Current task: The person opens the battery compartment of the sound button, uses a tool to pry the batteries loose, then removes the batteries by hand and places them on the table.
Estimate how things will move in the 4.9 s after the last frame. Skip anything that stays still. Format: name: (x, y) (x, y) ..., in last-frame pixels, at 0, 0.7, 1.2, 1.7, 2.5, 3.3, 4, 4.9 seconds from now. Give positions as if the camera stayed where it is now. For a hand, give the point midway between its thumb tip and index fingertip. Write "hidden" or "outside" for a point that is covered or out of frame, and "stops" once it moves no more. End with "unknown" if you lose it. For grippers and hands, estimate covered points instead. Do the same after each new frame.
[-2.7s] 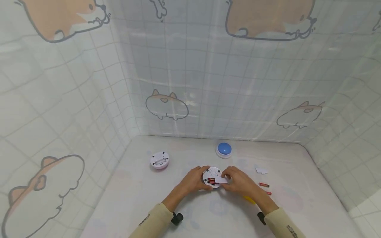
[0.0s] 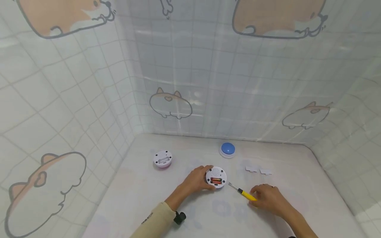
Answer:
yellow-handled screwdriver: (244, 193) (243, 184) (242, 178) (234, 179) (233, 179) (236, 177) (237, 176) (236, 180)
right hand: (246, 202) (245, 192) (241, 181) (231, 183) (229, 181) (234, 178) (236, 178) (233, 182)

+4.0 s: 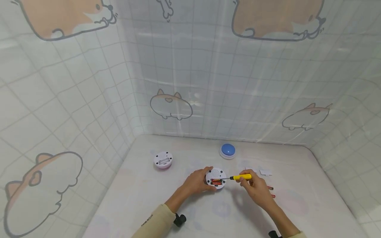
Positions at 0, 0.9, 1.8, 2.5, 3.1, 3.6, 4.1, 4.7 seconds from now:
right hand: (236, 179) (233, 182) (231, 184) (230, 185) (229, 186) (226, 185) (228, 185) (230, 183)

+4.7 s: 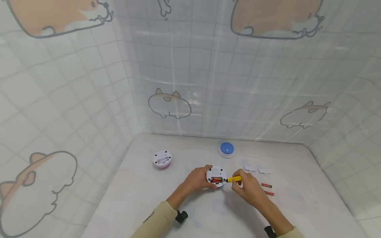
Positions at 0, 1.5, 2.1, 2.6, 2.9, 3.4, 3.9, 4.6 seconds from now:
yellow-handled screwdriver: (233, 179) (243, 194) (241, 196) stops
red and black battery: (217, 178) (217, 178) (217, 178) (217, 178) (217, 178) (218, 179) (217, 179) (237, 179)
right hand: (229, 183) (245, 202) (244, 205) (238, 198) (228, 187) (218, 182) (216, 183) (236, 183)

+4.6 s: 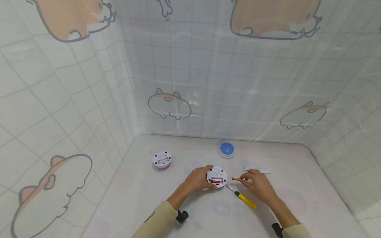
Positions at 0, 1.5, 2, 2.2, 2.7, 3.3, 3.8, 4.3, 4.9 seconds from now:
white round sound button: (217, 177) (217, 177) (217, 177) (217, 177) (216, 176) (216, 176) (215, 176) (204, 164) (190, 152)
red and black battery: (237, 179) (253, 182) stops
red and black battery: (217, 182) (217, 182) (217, 182) (217, 182) (216, 182) (217, 181) (217, 181) (241, 184) (252, 192)
left hand: (210, 179) (210, 179) (210, 179) (211, 179) (210, 179) (211, 180) (210, 180) (197, 166) (182, 154)
right hand: (236, 183) (252, 186) (243, 182) (230, 182) (211, 186) (211, 186) (212, 185) (236, 188) (249, 196)

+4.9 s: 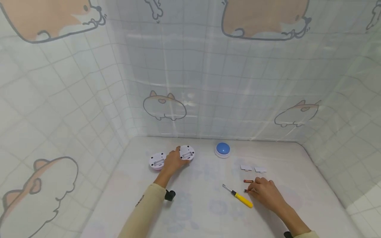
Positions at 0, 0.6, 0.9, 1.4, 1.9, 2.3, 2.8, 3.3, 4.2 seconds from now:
left hand: (179, 155) (177, 154) (177, 154) (181, 154) (198, 161) (204, 158) (211, 155) (212, 154) (211, 152)
right hand: (245, 195) (247, 194) (246, 194) (241, 189) (230, 170) (226, 158) (224, 155) (222, 153) (220, 153)

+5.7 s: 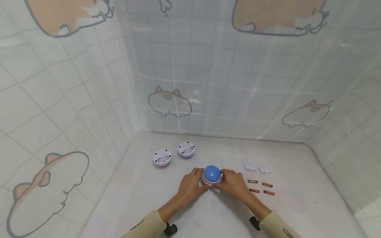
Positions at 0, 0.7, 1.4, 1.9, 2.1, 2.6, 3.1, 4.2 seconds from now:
right hand: (212, 181) (214, 182) (213, 177) (214, 178) (214, 178) (211, 172) stops

